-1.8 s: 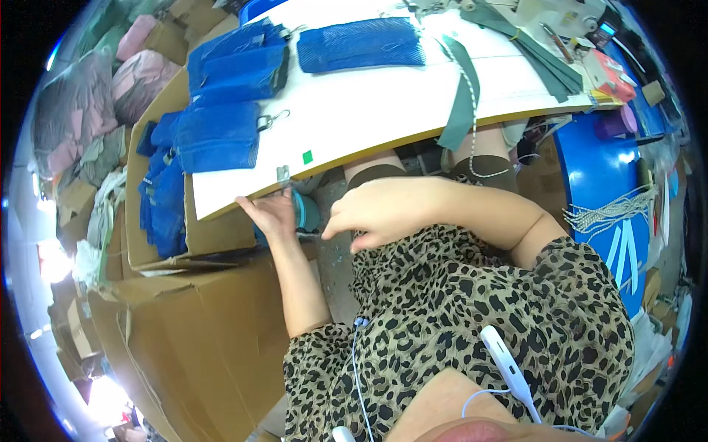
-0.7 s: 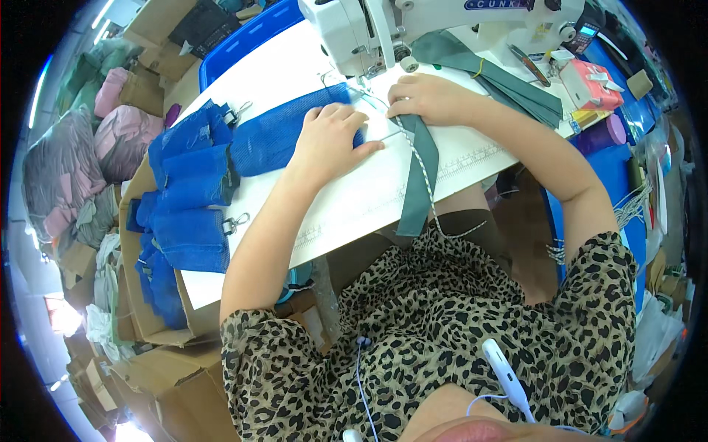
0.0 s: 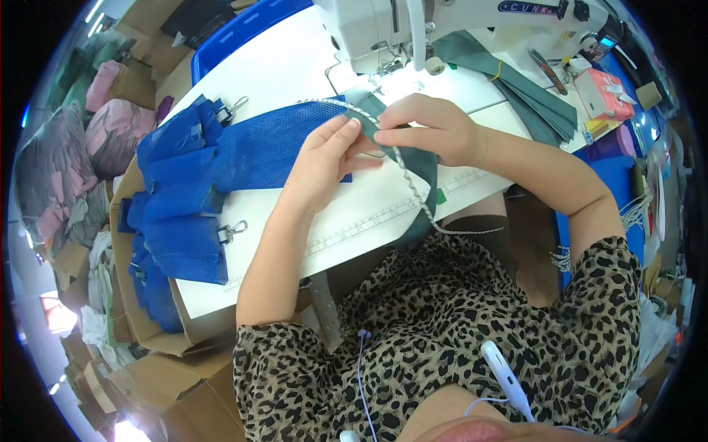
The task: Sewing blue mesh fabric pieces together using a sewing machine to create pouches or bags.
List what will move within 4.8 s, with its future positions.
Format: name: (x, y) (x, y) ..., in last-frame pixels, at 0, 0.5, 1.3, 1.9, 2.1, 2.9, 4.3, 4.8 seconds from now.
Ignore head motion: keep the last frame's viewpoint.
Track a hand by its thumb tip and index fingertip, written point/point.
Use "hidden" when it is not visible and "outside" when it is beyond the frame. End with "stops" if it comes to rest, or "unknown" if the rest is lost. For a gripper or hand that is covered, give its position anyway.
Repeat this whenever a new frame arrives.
gray-green fabric strip: (420, 166) (383, 165) (397, 165) (393, 172) (392, 183) (382, 186) (374, 204) (382, 213)
striped braided cord: (402, 166) (380, 163) (388, 162) (382, 165) (380, 174) (371, 179) (371, 206) (380, 213)
left hand: (356, 118)/(374, 123) (324, 111)/(332, 112) (334, 118)/(345, 119) (329, 118)/(338, 120) (328, 118)/(340, 117) (326, 124)/(334, 111) (330, 137)/(328, 115) (347, 149)/(341, 127)
right hand: (401, 149)/(379, 140) (382, 133)/(360, 133) (357, 143)/(374, 141) (356, 144)/(364, 133) (362, 146)/(349, 130) (355, 125)/(346, 123) (360, 159)/(352, 151) (368, 170)/(369, 170)

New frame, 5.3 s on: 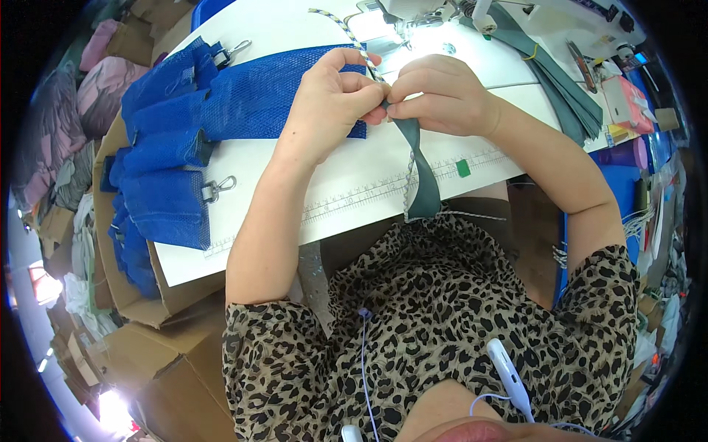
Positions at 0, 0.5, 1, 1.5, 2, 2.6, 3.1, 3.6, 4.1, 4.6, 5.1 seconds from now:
blue mesh fabric piece: (274, 97) (268, 92) (307, 99) (300, 106) (302, 103) (302, 103) (302, 103) (303, 101) (316, 95) (316, 82) (306, 98)
gray-green fabric strip: (419, 159) (419, 150) (437, 150) (432, 156) (443, 158) (445, 166) (452, 164) (447, 165) (446, 166) (442, 164) (450, 163)
striped braided cord: (410, 164) (403, 148) (423, 145) (413, 151) (425, 154) (426, 159) (437, 158) (430, 156) (426, 156) (424, 156) (432, 155)
left hand: (380, 88)/(375, 67) (335, 108)/(366, 87) (400, 116)/(395, 95) (395, 123)/(392, 100) (394, 129)/(399, 102) (399, 129)/(406, 101) (398, 127)/(408, 100) (384, 122)/(389, 104) (384, 109)/(397, 93) (387, 126)/(369, 102) (370, 120)/(380, 95)
right hand: (401, 117)/(399, 112) (403, 98)/(398, 91) (429, 88)/(423, 86) (418, 102)/(418, 92) (423, 98)/(425, 95) (426, 102)/(423, 99) (441, 115)/(433, 108) (435, 117)/(428, 109) (425, 111)/(414, 107) (420, 111)/(403, 104) (433, 108)/(421, 103)

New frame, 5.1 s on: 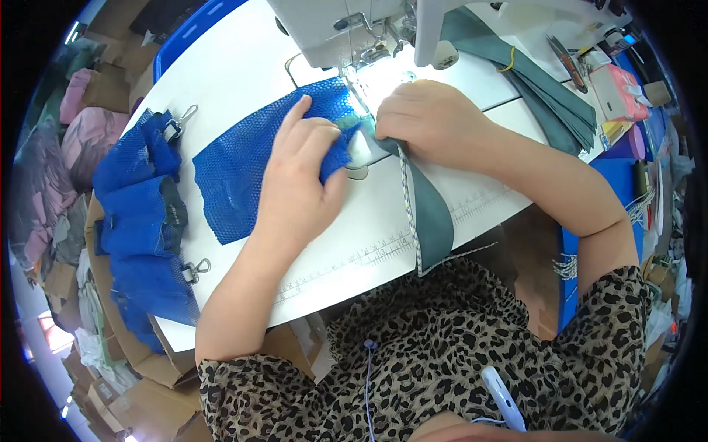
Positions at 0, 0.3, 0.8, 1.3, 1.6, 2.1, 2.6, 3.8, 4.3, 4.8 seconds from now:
blue mesh fabric piece: (261, 158) (264, 158) (272, 152) (276, 150) (278, 149) (281, 149) hidden (282, 151) (278, 153) (277, 154)
left hand: (334, 166)/(339, 137) (347, 167)/(358, 133) (339, 159)/(354, 131) (353, 171)/(366, 135) (362, 179)/(372, 139) (364, 177)/(375, 139) unknown
right hand: (399, 138)/(384, 136) (400, 137)/(383, 134) (403, 149)/(383, 140) (401, 147)/(395, 142) (407, 154)/(401, 145) (411, 149)/(400, 140) (413, 138)/(405, 119) (408, 127)/(402, 120) (408, 134)/(382, 110) (414, 133)/(389, 113)

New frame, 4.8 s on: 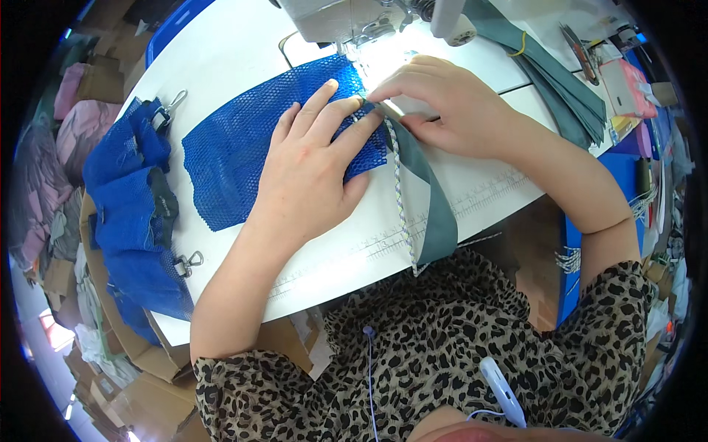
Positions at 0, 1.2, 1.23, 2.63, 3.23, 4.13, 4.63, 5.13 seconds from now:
left hand: (360, 165)/(374, 118) (357, 159)/(379, 113) (356, 159)/(378, 113) (361, 163)/(371, 118) (360, 161)/(368, 120) (362, 161)/(372, 117) (357, 162)/(358, 114) (354, 162)/(355, 109)
right hand: (406, 119)/(381, 97) (412, 111)/(404, 108) (412, 110)/(404, 108) (404, 123)/(381, 106) (410, 111)/(377, 104) (412, 103)/(378, 104) (405, 101)/(379, 104) (402, 101)/(377, 104)

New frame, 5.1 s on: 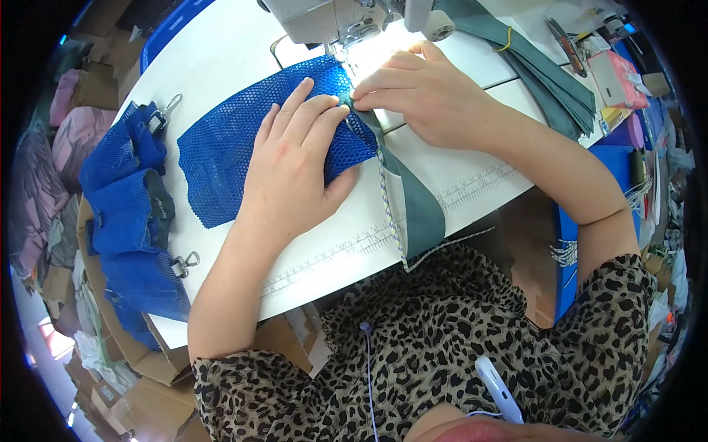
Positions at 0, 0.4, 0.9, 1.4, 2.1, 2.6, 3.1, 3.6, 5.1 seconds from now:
blue mesh fabric piece: (252, 139) (253, 139) (252, 140) (257, 135) (255, 136) (254, 135) (262, 124) (253, 118) (256, 114)
gray-green fabric strip: (407, 180) (407, 178) (413, 179) (408, 180) (408, 177) (406, 179) (420, 163) (426, 158) (427, 150)
striped braided cord: (383, 179) (382, 178) (389, 182) (385, 179) (386, 177) (381, 178) (391, 161) (394, 158) (393, 154)
left hand: (345, 162)/(345, 109) (349, 159)/(347, 106) (353, 158)/(349, 102) (350, 160)/(347, 107) (353, 161)/(353, 105) (349, 161)/(347, 105) (354, 130)/(351, 80) (350, 129)/(350, 83) (346, 119)/(347, 76)
right hand: (390, 100)/(367, 104) (393, 104)/(366, 106) (401, 103)/(371, 108) (401, 110)/(372, 117) (403, 115)/(376, 117) (400, 111)/(369, 113) (406, 93)/(375, 94) (403, 89)/(376, 87) (405, 86)/(373, 83)

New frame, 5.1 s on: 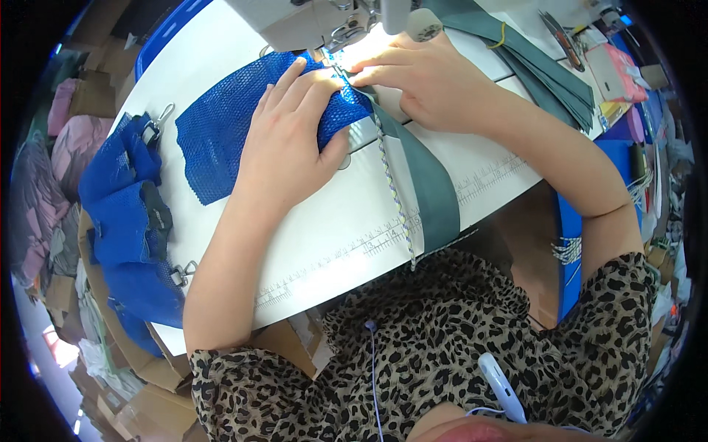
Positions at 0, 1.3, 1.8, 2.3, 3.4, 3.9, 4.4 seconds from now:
blue mesh fabric piece: (243, 124) (225, 120) (250, 129) (241, 134) (251, 130) (259, 132) (260, 132)
gray-green fabric strip: (419, 152) (412, 154) (419, 162) (425, 167) (407, 162) stops
striped braided cord: (385, 158) (377, 161) (379, 166) (386, 174) (393, 167) (389, 170) (390, 173)
left hand: (335, 124)/(335, 81) (313, 111)/(321, 91) (335, 152)/(338, 140) (313, 122)/(311, 114) (345, 150)/(349, 125) (354, 149)/(364, 126) (356, 150)/(366, 125)
right hand: (395, 88)/(362, 86) (395, 87)/(356, 83) (390, 100)/(357, 97) (395, 125)/(378, 129) (393, 124)/(390, 127) (391, 130)/(393, 131) (400, 135)/(392, 126)

